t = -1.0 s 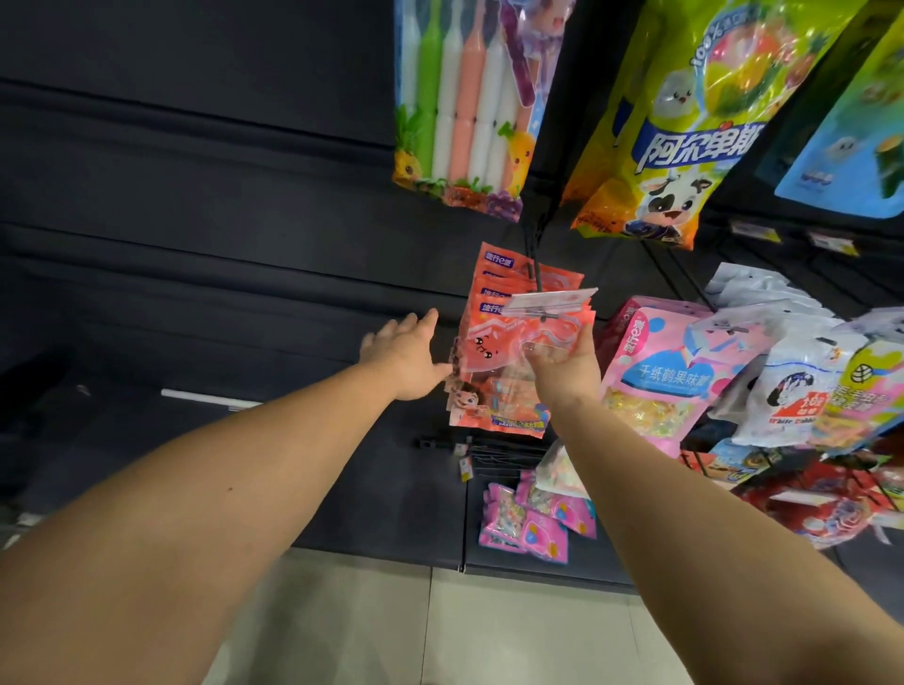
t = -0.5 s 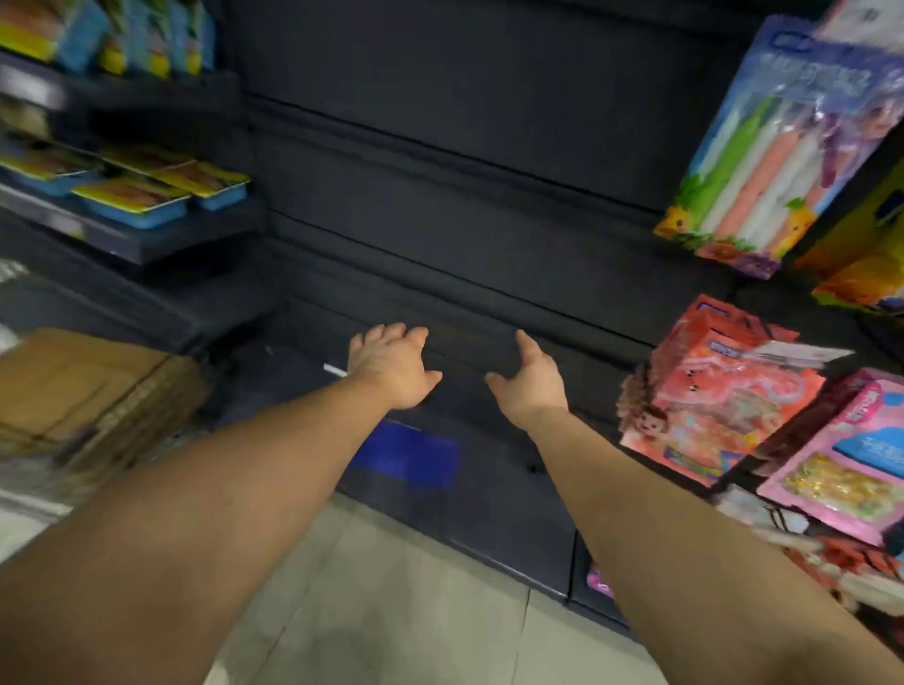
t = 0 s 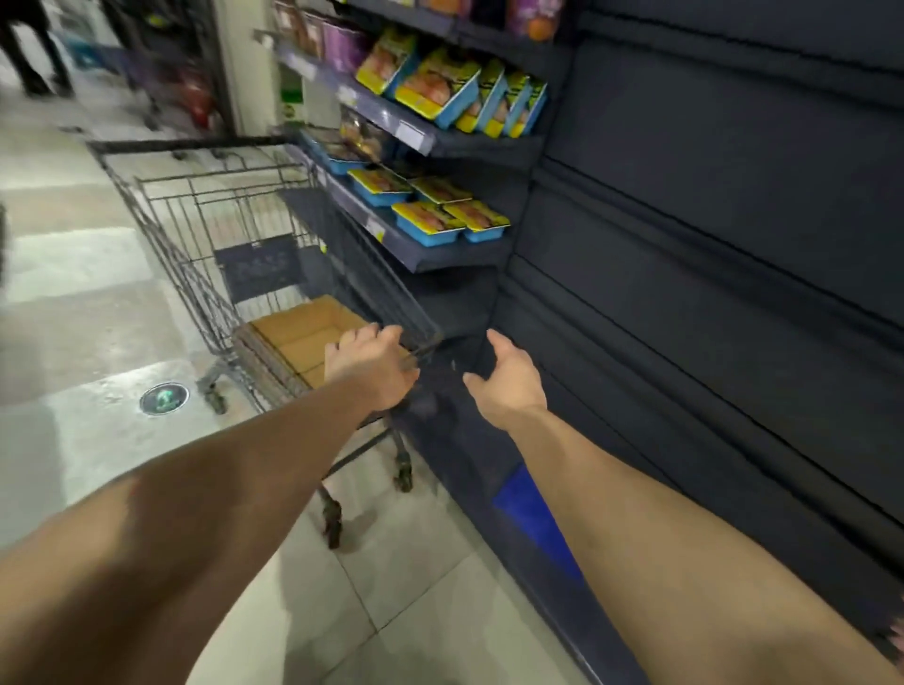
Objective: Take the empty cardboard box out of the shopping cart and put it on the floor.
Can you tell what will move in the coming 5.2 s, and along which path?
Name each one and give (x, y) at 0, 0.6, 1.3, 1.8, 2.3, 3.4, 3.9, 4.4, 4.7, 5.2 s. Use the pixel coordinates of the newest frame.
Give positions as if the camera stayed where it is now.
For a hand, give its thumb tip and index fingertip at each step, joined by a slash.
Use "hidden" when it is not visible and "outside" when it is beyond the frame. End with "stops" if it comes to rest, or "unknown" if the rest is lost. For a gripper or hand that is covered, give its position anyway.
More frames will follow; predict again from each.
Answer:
empty brown cardboard box: (304, 350) (304, 350) (304, 350) (304, 350) (320, 354) (232, 212) outside outside outside outside
left hand: (421, 363)/(395, 331) (327, 314)/(298, 291) (308, 319)/(279, 314) (302, 343)/(274, 341) (299, 370)/(258, 386) (189, 207)/(133, 218) outside outside outside outside
right hand: (467, 371)/(493, 327) (383, 303)/(379, 273) (345, 301)/(343, 281) (349, 323)/(347, 309) (360, 347)/(365, 322) (286, 206)/(303, 187) (43, 222)/(67, 194) outside outside (40, 114)/(70, 114)

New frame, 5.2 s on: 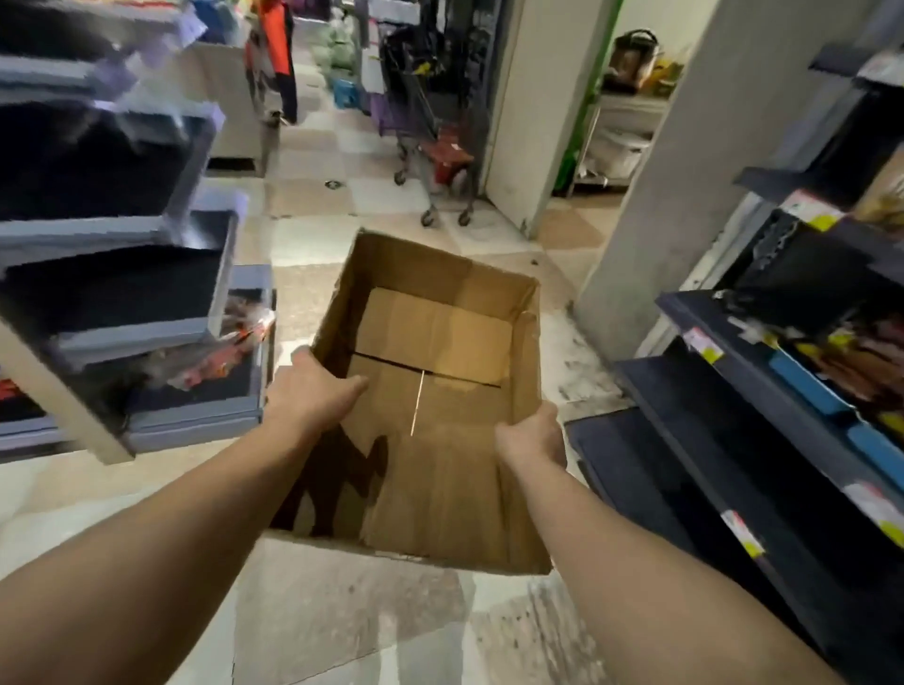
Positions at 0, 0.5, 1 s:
empty brown cardboard box: (420, 407) (508, 337) (549, 302)
left hand: (368, 374)/(316, 359) (484, 300)/(451, 294) (530, 273)/(512, 267)
right hand: (507, 423)/(540, 408) (569, 351)/(594, 349) (593, 315)/(615, 321)

